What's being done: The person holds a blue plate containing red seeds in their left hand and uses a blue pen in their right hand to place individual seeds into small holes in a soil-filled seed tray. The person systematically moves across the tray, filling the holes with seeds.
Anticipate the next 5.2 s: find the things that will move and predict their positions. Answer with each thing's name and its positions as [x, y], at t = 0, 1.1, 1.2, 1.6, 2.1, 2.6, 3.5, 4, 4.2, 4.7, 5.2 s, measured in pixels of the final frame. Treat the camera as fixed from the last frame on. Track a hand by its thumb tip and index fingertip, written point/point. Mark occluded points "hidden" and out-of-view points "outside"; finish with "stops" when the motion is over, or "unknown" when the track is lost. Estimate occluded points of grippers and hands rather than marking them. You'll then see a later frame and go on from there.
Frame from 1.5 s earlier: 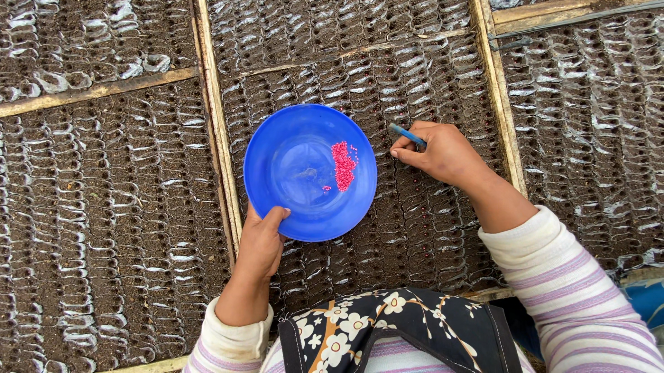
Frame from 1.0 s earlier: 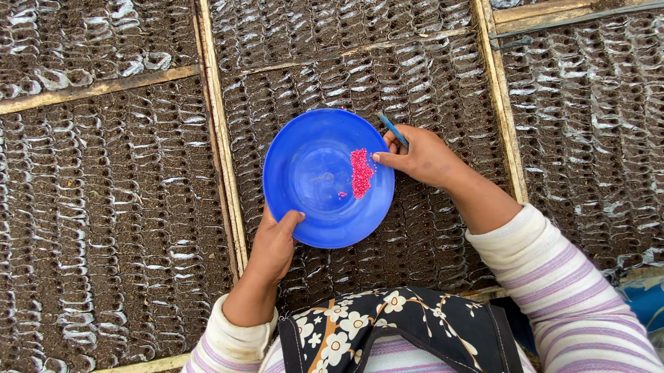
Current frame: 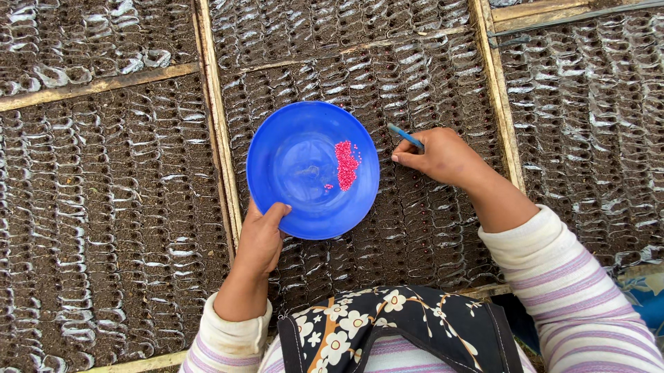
blue plate with red seeds: [312, 170] [312, 171] [311, 170] [310, 169] [299, 164] [296, 164] [297, 168] [301, 163] [302, 163] [306, 163] [317, 168]
blue pen: [409, 139] [413, 143] [410, 149] [414, 140] [449, 113] [439, 126] [428, 134] [432, 135] [432, 138] [432, 140] [433, 125]
left hand: [287, 205]/[276, 183] [285, 207]/[274, 179] [283, 206]/[273, 178] [283, 203]/[273, 181] [274, 203]/[262, 178] [271, 202]/[257, 178] [271, 208]/[256, 184] [273, 205]/[261, 181] [275, 203]/[264, 178] [281, 202]/[268, 178] [287, 206]/[280, 182]
right hand: [400, 162]/[400, 159] [398, 166]/[397, 163] [401, 172]/[400, 170] [405, 165]/[405, 162] [449, 96]/[420, 126] [429, 134]/[433, 123] [418, 143]/[421, 134] [419, 144]/[425, 135] [422, 144]/[428, 136] [419, 147]/[427, 138] [425, 140]/[415, 141]

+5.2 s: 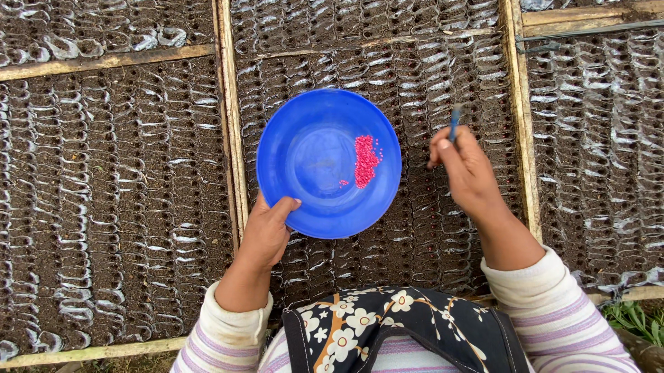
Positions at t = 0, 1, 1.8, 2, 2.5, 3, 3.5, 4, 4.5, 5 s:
blue plate with red seeds: [329, 164] [341, 172] [315, 159] [315, 159] [320, 162] [343, 176] [327, 168] stops
blue pen: [453, 130] [413, 137] [415, 169] [417, 169] [423, 168] [414, 138] [433, 147] [421, 191] stops
left hand: [296, 201]/[289, 175] [304, 204]/[299, 173] [284, 197]/[274, 169] [286, 197]/[274, 168] [291, 198]/[282, 168] [307, 205]/[300, 171] [292, 201]/[286, 165] stops
right hand: [444, 144]/[433, 145] [404, 156]/[408, 157] [411, 180]/[412, 182] [413, 178]/[412, 184] [418, 180]/[419, 184] [391, 163]/[402, 157] [417, 168]/[418, 169] [416, 203]/[413, 202] [418, 207]/[415, 206] [416, 210]/[413, 207]

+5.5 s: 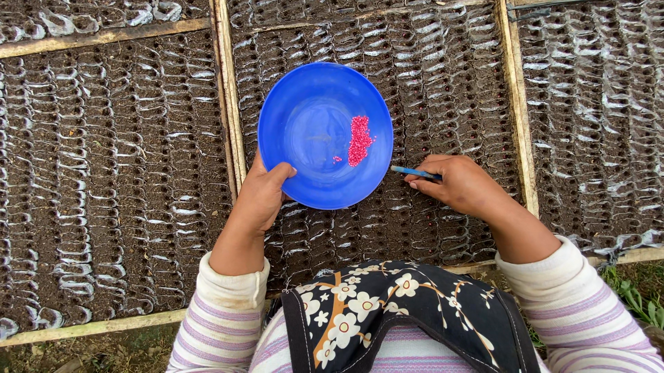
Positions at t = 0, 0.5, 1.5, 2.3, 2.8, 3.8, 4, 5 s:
blue plate with red seeds: [326, 136] [327, 137] [345, 146] [318, 157] [300, 165] [331, 189] [335, 195] [335, 196]
blue pen: [418, 173] [426, 162] [428, 120] [420, 188] [419, 189] [422, 182] [405, 170] [418, 184]
left hand: [291, 168]/[284, 140] [295, 170]/[287, 140] [307, 174]/[302, 138] [283, 198]/[274, 160] [265, 199]/[258, 164] [290, 215]/[292, 179] [294, 219]/[297, 184] [294, 220]/[295, 186]
right hand: [414, 182]/[410, 181] [419, 173]/[419, 175] [415, 134]/[413, 136] [410, 198]/[410, 195] [411, 198]/[410, 194] [398, 199]/[409, 179] [371, 198]/[409, 161] [398, 196]/[400, 189]

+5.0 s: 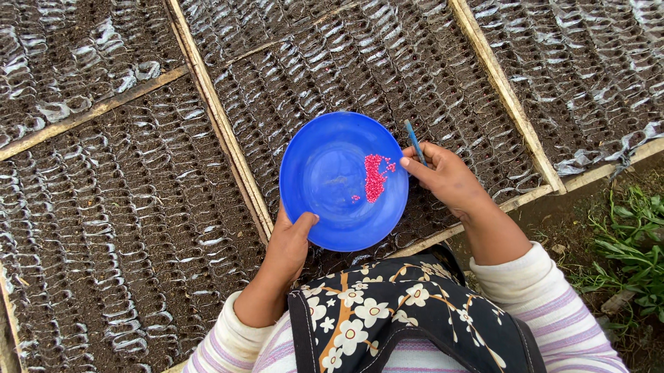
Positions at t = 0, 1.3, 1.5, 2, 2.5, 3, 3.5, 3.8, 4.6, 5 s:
blue plate with red seeds: [344, 181] [334, 177] [337, 179] [347, 184] [347, 185] [348, 184] [344, 180] [329, 172] stops
blue pen: [416, 145] [430, 171] [431, 165] [419, 141] [418, 147] [423, 147] [442, 140] [443, 173] [429, 181] [426, 180]
left hand: [314, 215]/[304, 185] [305, 211]/[296, 184] [308, 212]/[301, 187] [318, 218]/[311, 191] [317, 218]/[311, 193] [316, 218]/[309, 191] [314, 217]/[305, 188] [303, 212]/[291, 186] [301, 211]/[286, 184] [301, 211]/[285, 185]
right hand: [402, 161]/[402, 156] [422, 180]/[420, 177] [420, 176]/[420, 172] [400, 163]/[405, 138] [401, 168]/[403, 162] [407, 161]/[406, 157] [418, 152]/[419, 147] [434, 188]/[434, 186] [427, 191]/[427, 190] [427, 191]/[427, 189]

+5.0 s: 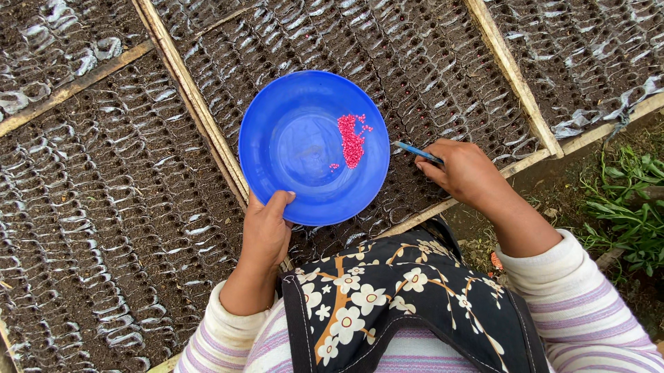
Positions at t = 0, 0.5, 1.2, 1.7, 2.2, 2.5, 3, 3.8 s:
blue plate with red seeds: [314, 148] [315, 148] [314, 148] [315, 148] [316, 149] [317, 149] [335, 158] [339, 160]
blue pen: [421, 153] [424, 152] [431, 159] [434, 159] [435, 174] [438, 180] [449, 139] [438, 121]
left hand: [292, 194]/[273, 167] [291, 194]/[274, 168] [290, 195]/[274, 170] [291, 195]/[275, 170] [291, 195]/[275, 171] [292, 195]/[277, 169] [305, 200]/[292, 176] [307, 202]/[296, 173]
right hand: [423, 164]/[422, 162] [423, 162]/[424, 161] [426, 171]/[423, 169] [427, 171]/[422, 170] [430, 179]/[426, 178] [434, 185]/[430, 185] [429, 154]/[427, 152] [418, 148]/[418, 144]

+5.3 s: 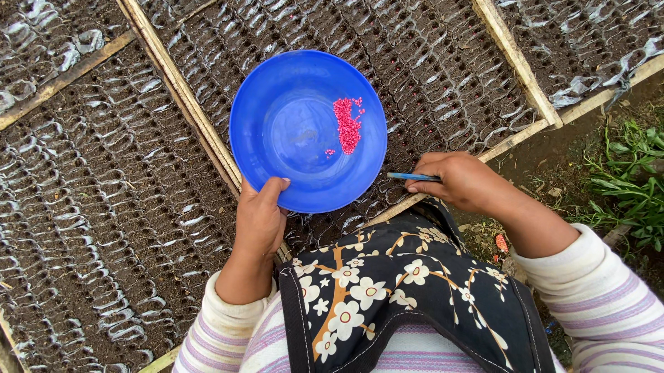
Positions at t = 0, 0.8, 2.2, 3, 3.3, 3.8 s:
blue pen: [416, 177] [415, 179] [429, 108] [429, 85] [411, 146] [417, 130]
right hand: [409, 186]/[410, 185] [408, 188]/[406, 187] [408, 126]/[406, 120] [402, 114]/[400, 113] [404, 161]/[404, 163] [409, 146]/[408, 151]

